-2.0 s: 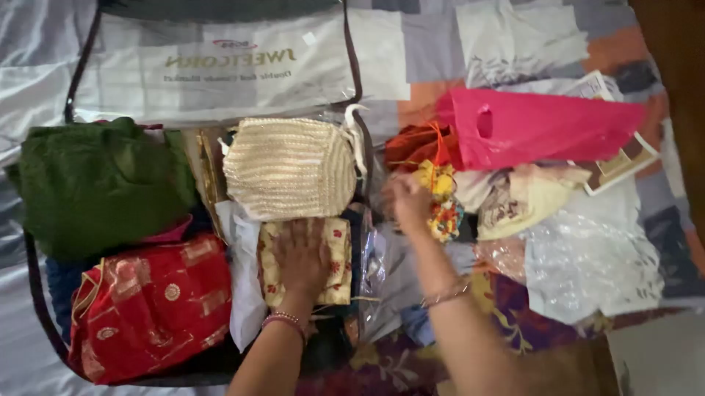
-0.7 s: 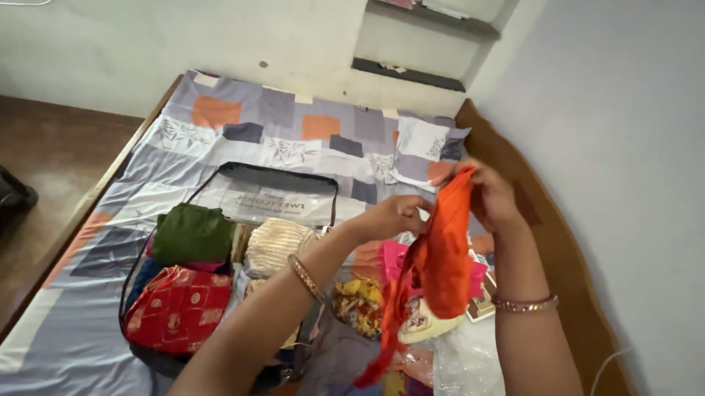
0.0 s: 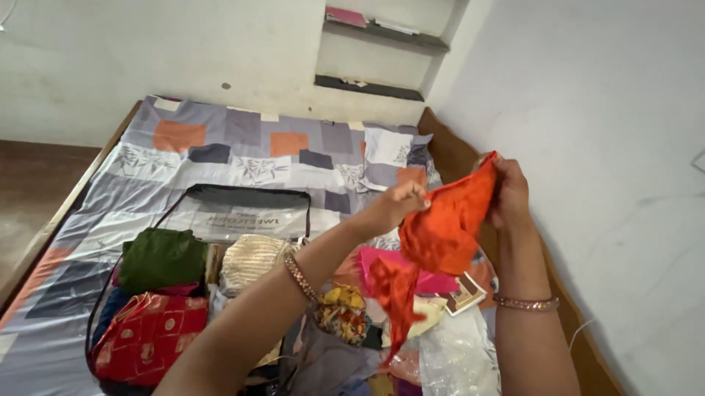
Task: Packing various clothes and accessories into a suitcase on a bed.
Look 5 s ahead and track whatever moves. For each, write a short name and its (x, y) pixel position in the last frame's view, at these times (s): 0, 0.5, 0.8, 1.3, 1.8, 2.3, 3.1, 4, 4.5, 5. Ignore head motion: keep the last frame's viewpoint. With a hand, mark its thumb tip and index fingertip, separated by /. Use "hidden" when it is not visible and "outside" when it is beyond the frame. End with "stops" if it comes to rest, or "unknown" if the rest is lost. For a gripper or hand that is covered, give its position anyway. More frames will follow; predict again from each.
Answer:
orange blouse: (438, 233) (397, 232) (383, 250) (372, 265) (399, 263) (458, 241) (465, 252) (417, 264) (390, 235) (395, 259)
left hand: (428, 202)/(423, 206) (400, 178)/(388, 181) (364, 194)/(367, 192) (380, 184)/(386, 164) (400, 220)/(398, 194) (417, 248)/(419, 210) (410, 247)/(398, 251) (402, 236)/(392, 232) (366, 222)/(359, 218) (330, 222)/(332, 216)
right hand: (496, 160)/(481, 163) (443, 185)/(444, 192) (413, 214)/(413, 212) (375, 195)/(370, 180) (411, 191)/(401, 185) (485, 164)/(483, 164) (544, 208)/(538, 195) (441, 226)/(454, 234) (497, 223)/(506, 240) (523, 241)/(526, 255)

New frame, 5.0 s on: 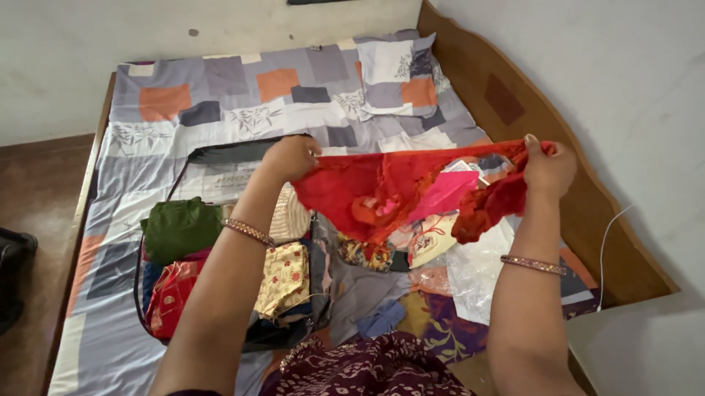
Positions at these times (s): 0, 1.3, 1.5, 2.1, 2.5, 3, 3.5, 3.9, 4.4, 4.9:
orange blouse: (397, 185) (351, 212) (354, 203) (350, 210) (363, 205) (355, 208) (354, 214) (371, 203) (378, 189) (370, 226)
left hand: (316, 162)/(318, 155) (378, 124)/(378, 126) (378, 127)/(380, 128) (372, 125)/(361, 130) (365, 123)/(366, 128) (381, 126)/(379, 139) (384, 126)/(383, 141) (379, 132)/(371, 136) (372, 160)/(359, 151) (356, 170)/(353, 169)
right hand: (530, 137)/(536, 152) (412, 140)/(387, 117) (398, 145)/(390, 120) (405, 146)/(401, 142) (407, 132)/(406, 129) (401, 133)/(399, 131) (401, 134)/(400, 132) (391, 131)/(396, 125) (409, 117)/(418, 122) (409, 200)/(405, 194)

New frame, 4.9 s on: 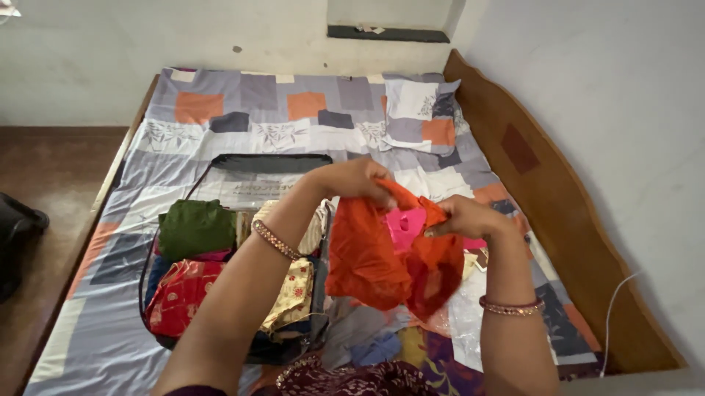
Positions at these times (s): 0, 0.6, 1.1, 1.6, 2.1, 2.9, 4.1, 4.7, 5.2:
orange blouse: (390, 255) (378, 241) (378, 234) (376, 230) (382, 231) (386, 230) (384, 233) (385, 232) (394, 241)
left hand: (386, 200)/(382, 198) (388, 188)/(396, 183) (400, 177)/(398, 161) (405, 186)/(403, 157) (410, 175)/(407, 151) (409, 173)/(406, 148) (404, 180)/(406, 156) (387, 187)/(357, 192) (335, 204)/(318, 195)
right hand: (430, 235)/(426, 229) (421, 202)/(414, 169) (433, 179)/(429, 162) (422, 181)/(416, 163) (420, 179)/(416, 160) (424, 174)/(428, 150) (418, 184)/(428, 155) (451, 190)/(446, 195) (468, 208)/(464, 214)

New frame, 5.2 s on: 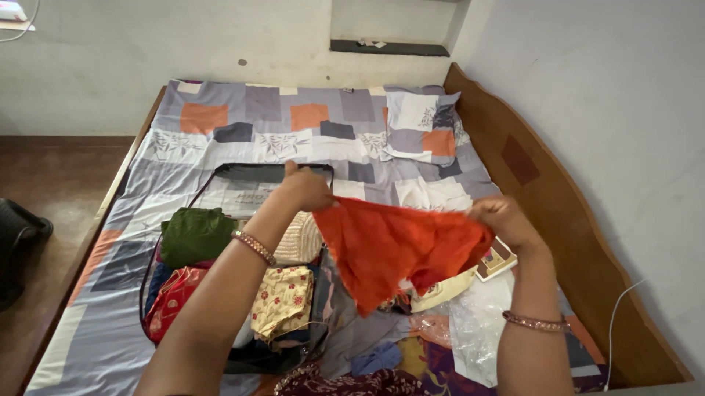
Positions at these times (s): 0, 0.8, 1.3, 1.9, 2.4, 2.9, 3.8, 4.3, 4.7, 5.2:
orange blouse: (397, 244) (392, 239) (384, 228) (366, 229) (354, 230) (349, 219) (350, 223) (334, 253) (388, 251) (385, 242)
left hand: (338, 208)/(321, 199) (331, 215)/(332, 210) (313, 192)/(315, 183) (287, 171)/(287, 171) (268, 151)/(273, 155) (290, 179)/(284, 174) (272, 165)/(269, 162) (315, 165)/(335, 138) (383, 185)/(401, 151) (412, 195)/(398, 191)
right hand: (470, 211)/(466, 216) (486, 236)/(500, 232) (471, 225)/(482, 213) (445, 236)/(454, 227) (433, 226)/(421, 219) (435, 230)/(422, 226) (419, 223)/(414, 201) (392, 246)/(358, 237) (404, 198)/(417, 165) (420, 182)/(438, 157)

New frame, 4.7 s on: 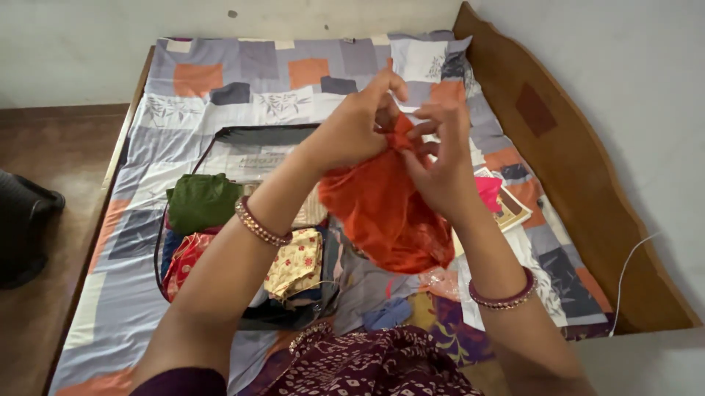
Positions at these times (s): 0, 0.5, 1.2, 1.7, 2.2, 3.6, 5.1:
orange blouse: (388, 209) (387, 201) (368, 159) (352, 151) (362, 163) (289, 216) (297, 210)
left hand: (382, 139)/(399, 99) (413, 149)/(398, 145) (372, 78)/(353, 80) (351, 69)/(330, 72) (372, 165)/(377, 140) (320, 218)/(295, 193) (323, 205)/(303, 186)
right hand: (404, 152)/(417, 114) (422, 135)/(441, 107) (426, 176)/(415, 145) (377, 213)/(369, 179) (367, 164)/(362, 143) (331, 217)/(325, 225) (341, 189)/(338, 198)

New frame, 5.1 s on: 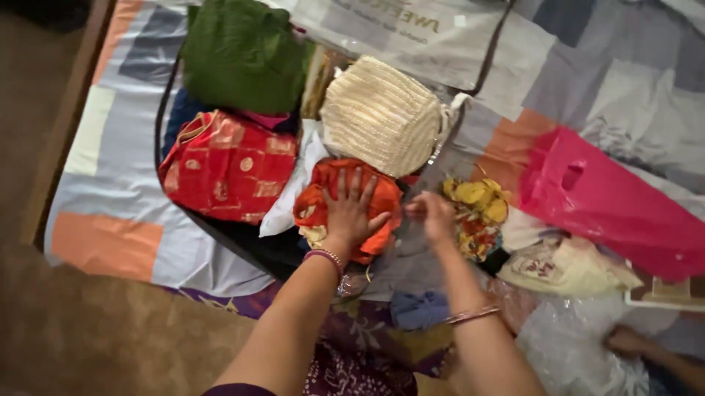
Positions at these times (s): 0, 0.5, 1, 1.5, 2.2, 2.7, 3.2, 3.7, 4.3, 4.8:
orange blouse: (348, 207) (333, 211) (325, 211) (329, 291) stops
multicolored floral garment: (475, 230) (456, 235) (449, 231) (444, 122) (391, 122) (345, 119) (331, 131) (353, 130) (342, 133) (306, 159)
left hand: (388, 215)/(374, 175) (375, 220)/(361, 178) (372, 214)/(352, 173) (487, 309)/(448, 246) (363, 351)/(347, 296) (308, 210)/(318, 203) (280, 223)/(299, 210) (269, 193)/(277, 171) (255, 211)/(265, 159) (265, 208)/(278, 161)
right hand: (429, 193)/(417, 199) (455, 232)/(466, 224) (446, 243)/(454, 230) (405, 264)/(432, 195) (399, 338)/(397, 280) (464, 327)/(433, 254) (376, 304)/(361, 251) (433, 280)/(402, 224) (405, 225)/(383, 203) (330, 313)/(363, 184)

